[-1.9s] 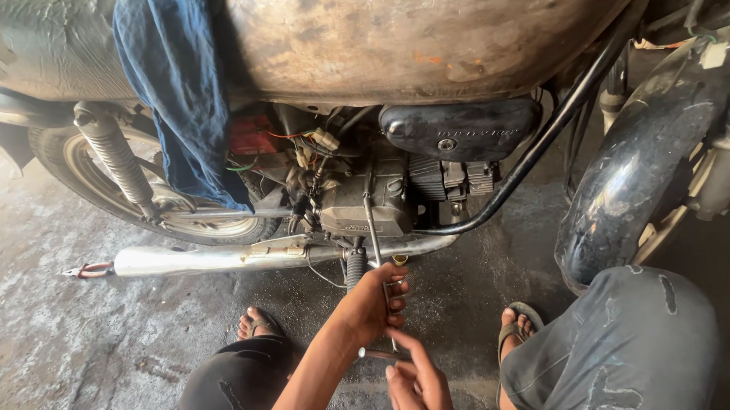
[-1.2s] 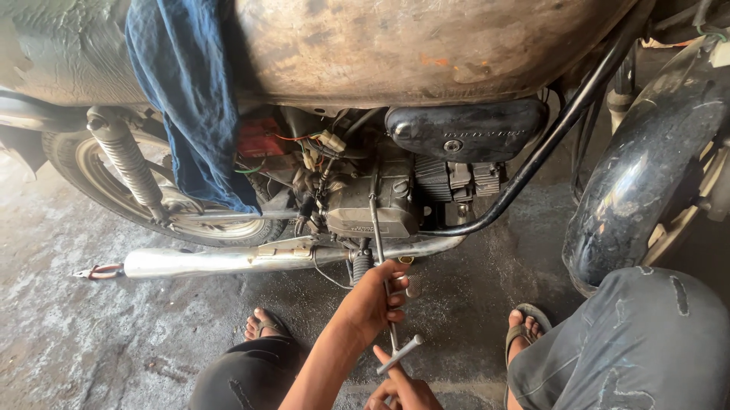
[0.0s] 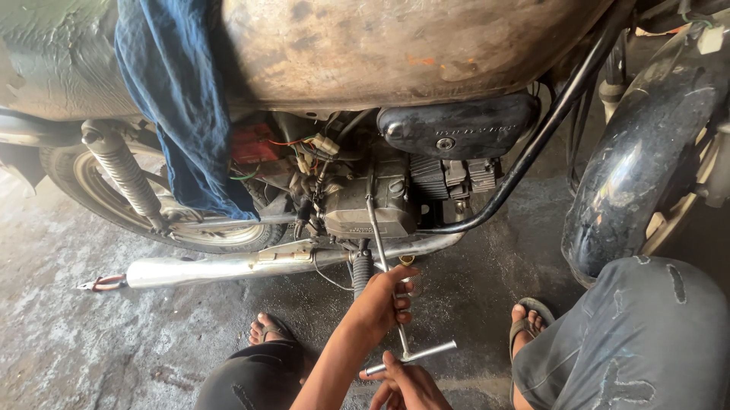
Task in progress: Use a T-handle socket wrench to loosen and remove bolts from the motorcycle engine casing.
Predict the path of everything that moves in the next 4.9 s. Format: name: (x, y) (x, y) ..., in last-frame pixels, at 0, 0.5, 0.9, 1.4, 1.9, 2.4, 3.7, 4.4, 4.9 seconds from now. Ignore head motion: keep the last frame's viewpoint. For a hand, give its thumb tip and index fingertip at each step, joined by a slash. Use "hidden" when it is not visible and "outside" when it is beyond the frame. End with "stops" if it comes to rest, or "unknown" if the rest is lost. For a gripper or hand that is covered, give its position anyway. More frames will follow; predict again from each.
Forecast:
metal T-handle socket wrench: (388, 279) (388, 279) (386, 278) (366, 258) (383, 272) (391, 280) (418, 296) stops
left hand: (412, 271)/(408, 277) (412, 272)/(408, 276) (409, 271)/(402, 277) (395, 265)/(385, 268) (406, 266)/(396, 273) (412, 279)/(406, 284) (439, 299)/(429, 308) (442, 303)/(432, 304) (438, 298)/(433, 302)
right hand: (397, 351)/(370, 378) (393, 350)/(367, 378) (377, 377)/(365, 381) (371, 384)/(370, 405) (376, 383)/(375, 402) (381, 379)/(377, 396) (388, 389)/outside (393, 375)/(385, 396) (422, 342)/(426, 337)

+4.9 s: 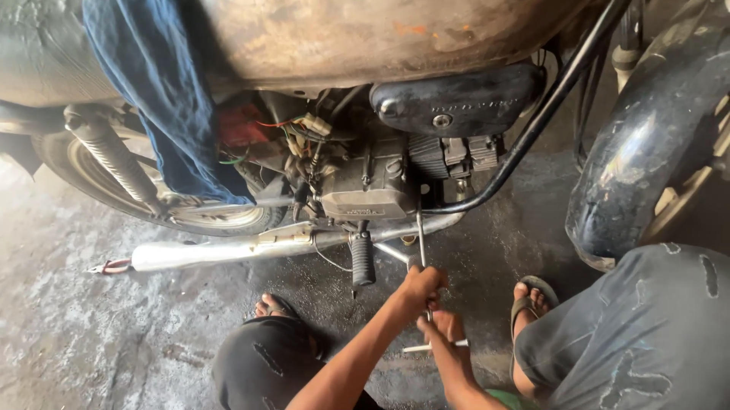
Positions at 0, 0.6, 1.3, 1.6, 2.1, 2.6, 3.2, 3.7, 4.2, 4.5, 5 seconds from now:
left hand: (441, 280)/(436, 284) (444, 273)/(433, 277) (456, 274)/(448, 277) (463, 285)/(466, 293) (458, 275)/(458, 285) (465, 280)/(461, 294) (466, 273)/(464, 284) (462, 269)/(447, 281) (464, 276)/(450, 290) (463, 273)/(457, 281) (455, 270)/(442, 288)
right hand: (424, 324)/(429, 320) (413, 324)/(430, 298) (424, 340)/(453, 294) (429, 338)/(454, 265) (453, 349)/(447, 352) (445, 345)/(455, 336) (462, 359)/(443, 340) (440, 348)/(440, 347) (432, 342)/(454, 316) (457, 353)/(444, 321) (445, 339)/(424, 356)

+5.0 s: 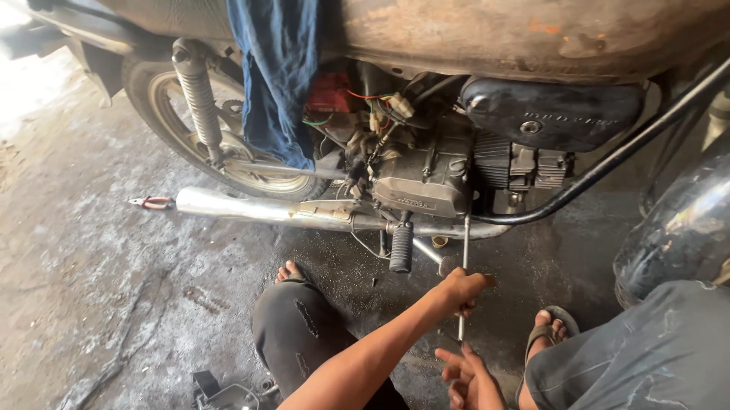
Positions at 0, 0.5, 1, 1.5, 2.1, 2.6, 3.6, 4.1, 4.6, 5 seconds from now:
metal T-handle socket wrench: (464, 278) (475, 280) (477, 272) (474, 274) (464, 275) (464, 275) (470, 275) (472, 276) (472, 277) (481, 273)
left hand: (492, 279)/(475, 295) (506, 291)/(481, 295) (507, 264)/(497, 278) (505, 261)/(499, 274) (497, 261)/(485, 274) (495, 257)/(485, 270) (501, 260)/(477, 267) (505, 262)/(474, 266) (511, 278)/(471, 276) (524, 286)/(487, 284)
right hand: (467, 345)/(440, 357) (474, 344)/(469, 334) (483, 352)/(506, 326) (469, 368)/(496, 332) (453, 372)/(490, 331) (452, 376)/(487, 329) (434, 381)/(427, 371) (475, 353)/(475, 359) (490, 346)/(490, 348) (485, 360)/(523, 337)

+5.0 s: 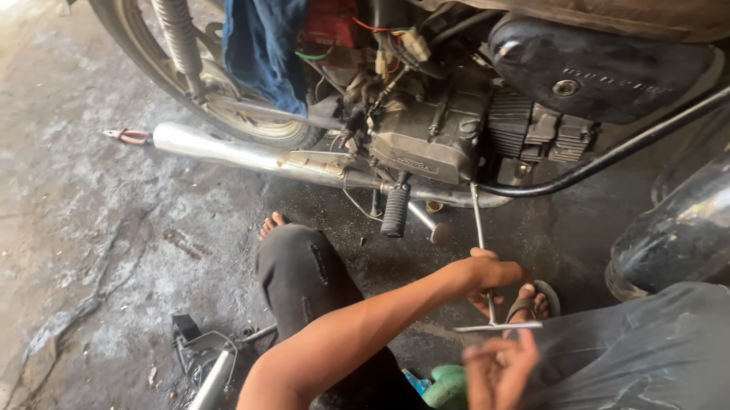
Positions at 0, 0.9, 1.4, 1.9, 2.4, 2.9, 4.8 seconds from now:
metal T-handle socket wrench: (482, 255) (475, 255) (478, 256) (480, 262) (471, 261) (474, 257) (479, 338)
left hand: (527, 273)/(485, 267) (520, 259)/(476, 256) (520, 264)/(481, 254) (523, 247)/(481, 249) (513, 244)/(478, 244) (513, 239)/(488, 243) (498, 350)/(492, 335)
right hand: (476, 345)/(519, 325) (415, 374)/(426, 361) (457, 355)/(474, 329) (424, 396)/(429, 388) (458, 362)/(511, 333) (445, 355)/(456, 338) unknown

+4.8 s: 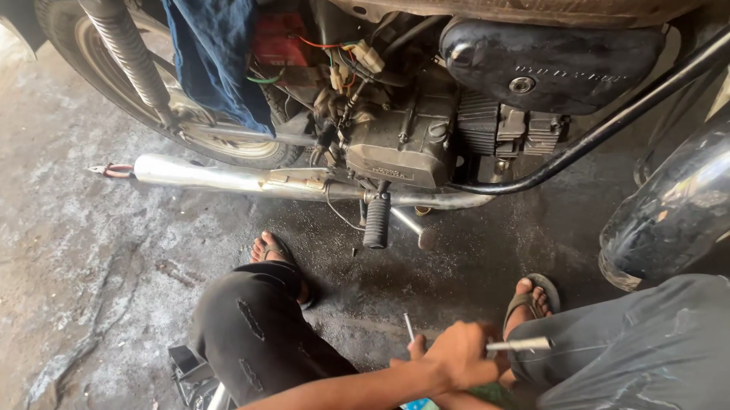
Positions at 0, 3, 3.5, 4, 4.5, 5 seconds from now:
metal T-handle socket wrench: (479, 347) (479, 357) (475, 355) (474, 355) (472, 350) (421, 325)
left hand: (499, 359)/(493, 343) (493, 381)/(490, 349) (489, 380)/(484, 352) (488, 381)/(485, 349) (486, 376)/(484, 333) (447, 332)/(423, 317)

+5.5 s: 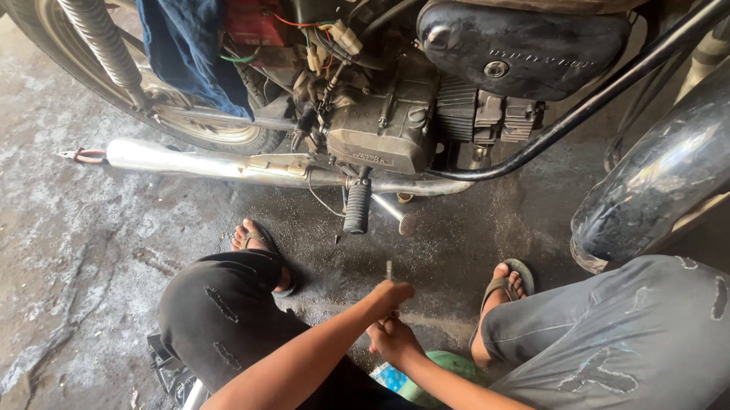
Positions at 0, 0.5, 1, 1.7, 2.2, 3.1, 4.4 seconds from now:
metal T-handle socket wrench: (389, 301) (380, 296) (392, 301) (389, 301) (389, 301) (389, 301) (379, 238)
left hand: (408, 294)/(398, 304) (400, 285)/(391, 297) (403, 291)/(394, 299) (410, 295)/(385, 289) (410, 296)/(385, 288) (410, 298)/(386, 289) (384, 245)/(381, 248)
right hand: (370, 329)/(374, 339) (371, 330)/(381, 311) (371, 336)/(383, 318) (363, 333)/(376, 305) (363, 333)/(384, 306) (363, 334)/(382, 307) (367, 332)/(375, 311)

